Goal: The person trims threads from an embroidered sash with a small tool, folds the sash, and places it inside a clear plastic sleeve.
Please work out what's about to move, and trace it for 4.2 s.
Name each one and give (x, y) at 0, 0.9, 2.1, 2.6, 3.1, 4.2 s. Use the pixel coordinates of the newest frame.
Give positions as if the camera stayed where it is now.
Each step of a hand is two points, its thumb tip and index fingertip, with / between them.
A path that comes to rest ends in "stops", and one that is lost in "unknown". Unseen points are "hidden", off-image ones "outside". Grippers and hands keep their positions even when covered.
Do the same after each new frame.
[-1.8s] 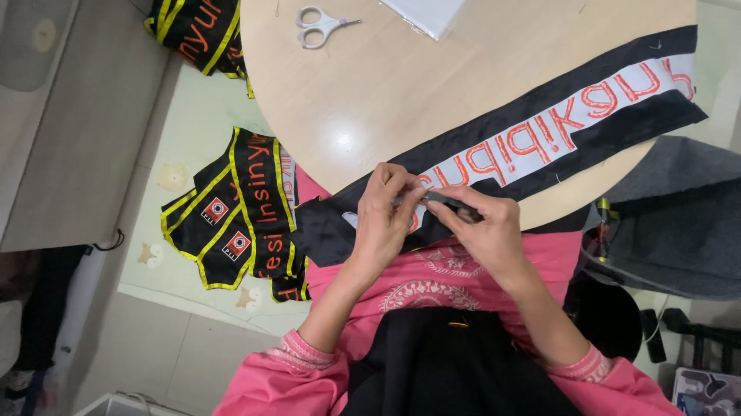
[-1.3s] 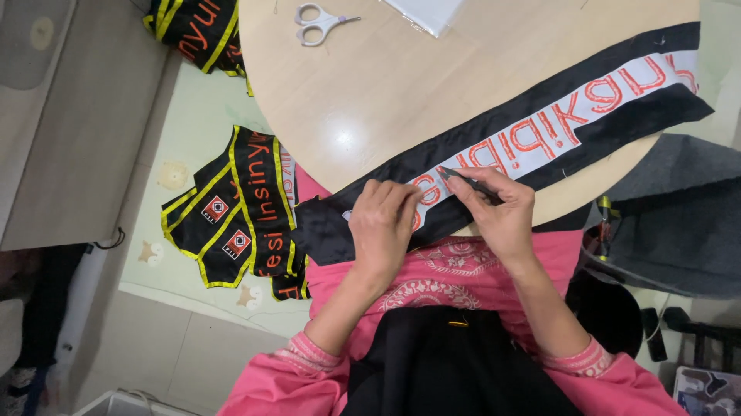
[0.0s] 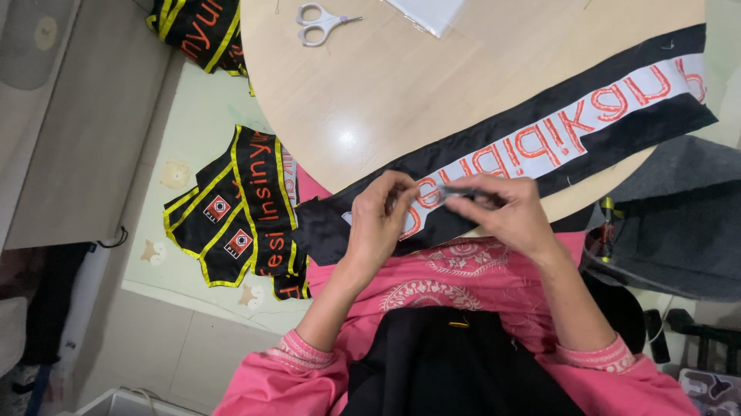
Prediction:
black thread snips: (465, 194) (467, 198) (447, 213) (450, 213) (462, 196) (462, 200)
left hand: (419, 192)/(417, 190) (418, 193)/(413, 195) (419, 203)/(413, 206) (413, 199)/(408, 203) (415, 212)/(415, 214) (417, 229)/(426, 237)
right hand: (446, 205)/(446, 187) (447, 204)/(448, 187) (427, 214)/(428, 201) (428, 215)/(428, 203) (437, 194)/(439, 182) (432, 199)/(435, 189)

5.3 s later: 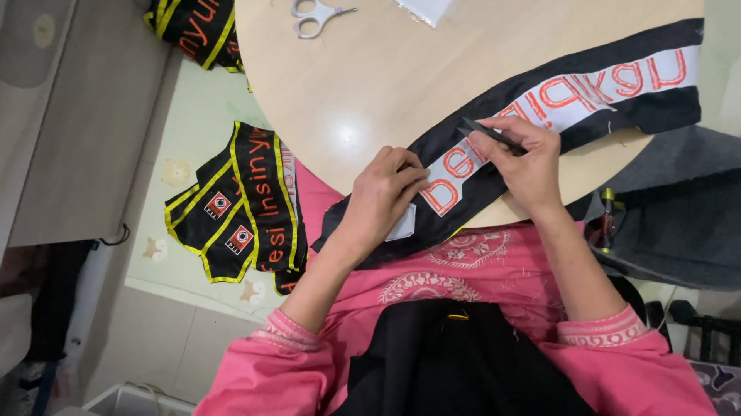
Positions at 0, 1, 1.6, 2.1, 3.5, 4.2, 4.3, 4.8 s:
black embroidered sash with yellow trim: (521, 121) (539, 92) (540, 88) (538, 86) (477, 158) (478, 159) (473, 161) (470, 191)
black thread snips: (494, 135) (517, 87) (516, 88) (514, 87) (587, 45) (602, 36) stops
left hand: (429, 182)/(425, 176) (417, 157)/(408, 154) (419, 182)/(410, 176) (505, 362)/(473, 371) (404, 150)/(416, 118) (425, 148)/(425, 148) (410, 227)/(399, 268) (404, 153)/(400, 123)
right hand: (471, 137)/(478, 125) (496, 83)/(502, 78) (493, 85)/(501, 78) (492, 82)/(500, 78) (575, 40)/(583, 34) (477, 137)/(484, 133) (482, 127)/(487, 126) (393, 372)/(398, 356)

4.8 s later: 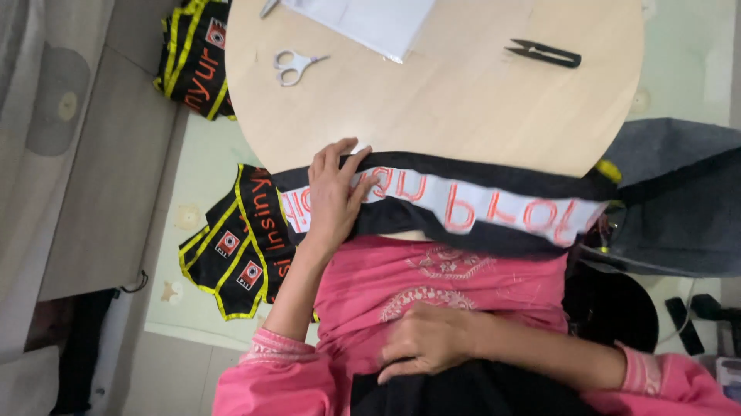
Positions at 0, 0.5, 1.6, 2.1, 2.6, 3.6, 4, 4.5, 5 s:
black embroidered sash with yellow trim: (440, 202) (438, 187) (448, 186) (441, 161) (410, 153) (411, 164) (405, 168) (410, 162) (420, 188)
left hand: (375, 174)/(369, 148) (397, 169)/(401, 166) (447, 214)/(444, 168) (311, 210)/(316, 154) (356, 184)/(367, 139) (507, 180)/(514, 139) (501, 185)/(506, 160) (453, 168)/(445, 130) (472, 156)/(461, 147)
right hand: (383, 381)/(390, 366) (404, 198)/(429, 147) (519, 197)/(506, 175) (642, 155)/(624, 137) (481, 190)/(474, 158) (604, 135)/(616, 145) (521, 119)/(535, 81) (513, 139)/(539, 96) (537, 51)/(539, 26)

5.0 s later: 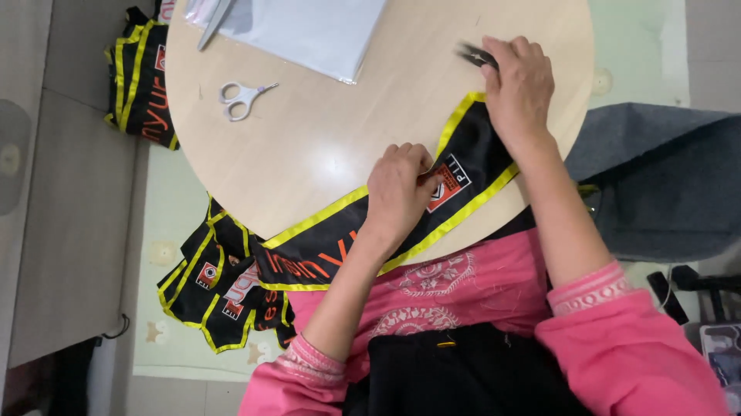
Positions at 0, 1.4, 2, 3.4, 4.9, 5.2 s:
black embroidered sash with yellow trim: (388, 220) (386, 228) (387, 234) stops
black thread snips: (486, 58) (447, 186) (445, 188) (447, 190) (455, 187) (453, 187)
left hand: (437, 181)/(423, 174) (424, 154)/(419, 160) (424, 157)/(418, 155) (425, 157)/(420, 152) stops
right hand: (488, 67)/(486, 43) (439, 189)/(442, 165) (439, 186)/(442, 164) (441, 189)/(441, 163) stops

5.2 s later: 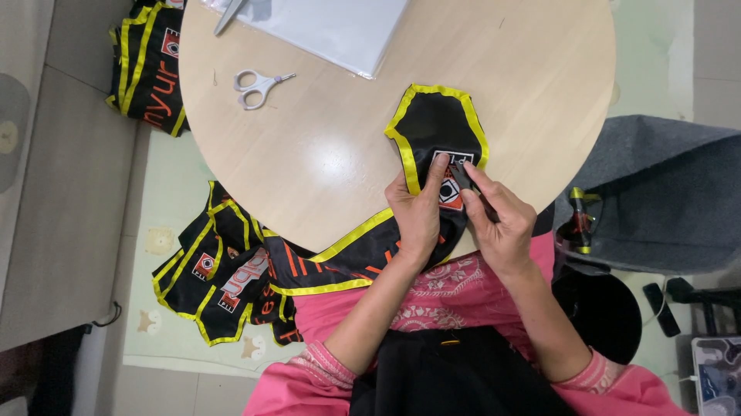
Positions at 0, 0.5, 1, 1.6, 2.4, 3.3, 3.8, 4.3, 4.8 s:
right hand: (464, 188)/(462, 162) (477, 180)/(479, 155) (467, 183)/(471, 160) (466, 183)/(472, 158) (469, 180)/(474, 156) (469, 181)/(475, 157) (468, 180)/(473, 155) (469, 177)/(478, 151) (469, 184)/(476, 159)

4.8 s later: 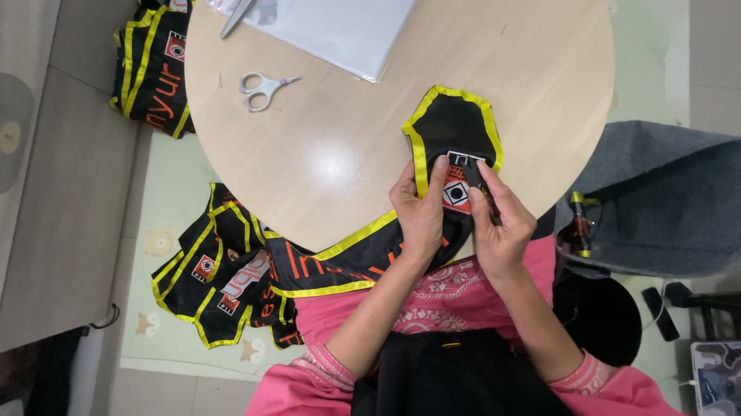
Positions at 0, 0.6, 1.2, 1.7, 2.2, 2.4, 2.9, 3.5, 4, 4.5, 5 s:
black embroidered sash with yellow trim: (398, 235) (399, 235) (416, 223) (437, 201) (441, 205) (440, 204) (441, 203) (442, 204) (439, 206) stops
black thread snips: (479, 187) (479, 185) (531, 158) (574, 102) (575, 105) (563, 153) (533, 192) (539, 182) (547, 175) (526, 194) (526, 197)
left hand: (448, 154)/(446, 151) (453, 155)/(450, 152) (490, 157)/(475, 138) (455, 238)/(455, 199) (497, 177)/(492, 177) (491, 175)/(490, 172) (493, 175)/(490, 176) (486, 160)/(488, 160) (498, 181)/(499, 179) (494, 172)/(495, 173) (492, 171)/(494, 169)
right hand: (473, 188)/(481, 164) (474, 186)/(478, 160) (511, 150)/(520, 119) (565, 102)/(566, 84) (566, 108)/(565, 84) (538, 150)/(536, 127) (522, 193)/(517, 175) (522, 187)/(521, 164) (527, 177)/(523, 158) (519, 200)/(513, 183) (515, 201)/(511, 186)

